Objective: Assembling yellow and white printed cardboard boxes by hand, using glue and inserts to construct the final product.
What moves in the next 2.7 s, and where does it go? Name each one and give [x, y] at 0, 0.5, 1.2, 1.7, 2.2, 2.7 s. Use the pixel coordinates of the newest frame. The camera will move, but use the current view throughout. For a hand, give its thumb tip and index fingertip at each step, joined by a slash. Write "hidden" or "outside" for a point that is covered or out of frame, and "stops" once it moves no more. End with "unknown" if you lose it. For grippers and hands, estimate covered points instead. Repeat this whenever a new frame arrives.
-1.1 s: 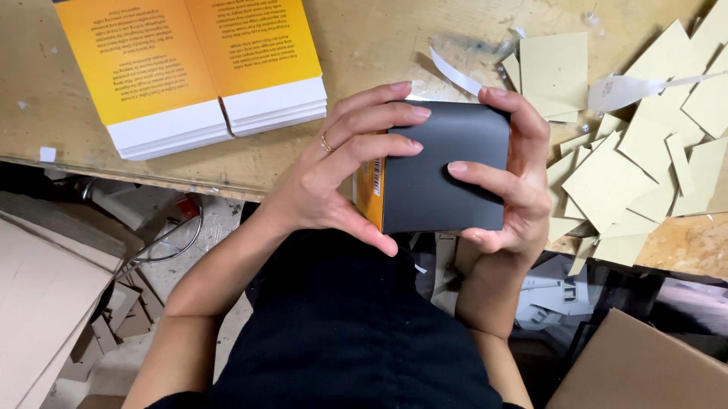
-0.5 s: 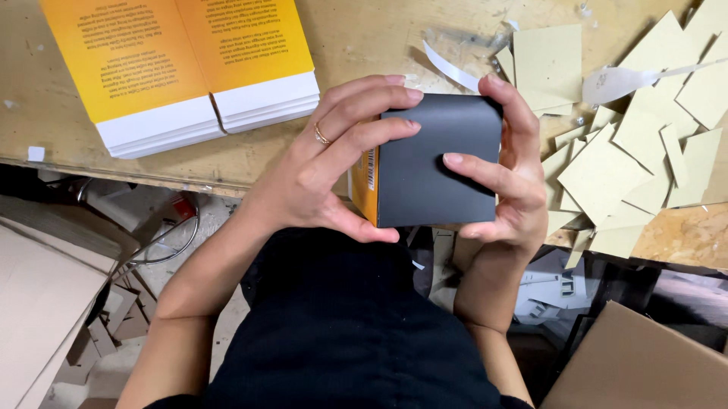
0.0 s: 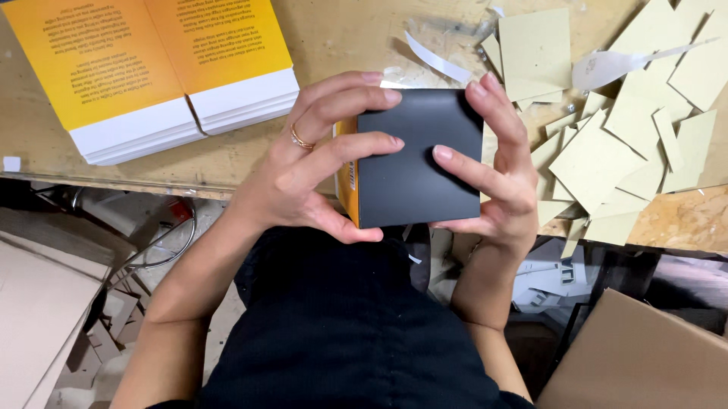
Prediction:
black and yellow cardboard box: [412, 158] [417, 158] [420, 154] [419, 157] [418, 152] [406, 97]
left hand: [385, 239]/[397, 142] [384, 233]/[397, 206] [387, 230]/[399, 224] [375, 259]/[374, 101] [381, 242]/[384, 148] [324, 168]/[337, 78]
right hand: [439, 225]/[440, 150] [443, 224]/[437, 208] [456, 201]/[421, 226] [456, 254]/[533, 103] [425, 222]/[482, 127] [543, 209]/[482, 121]

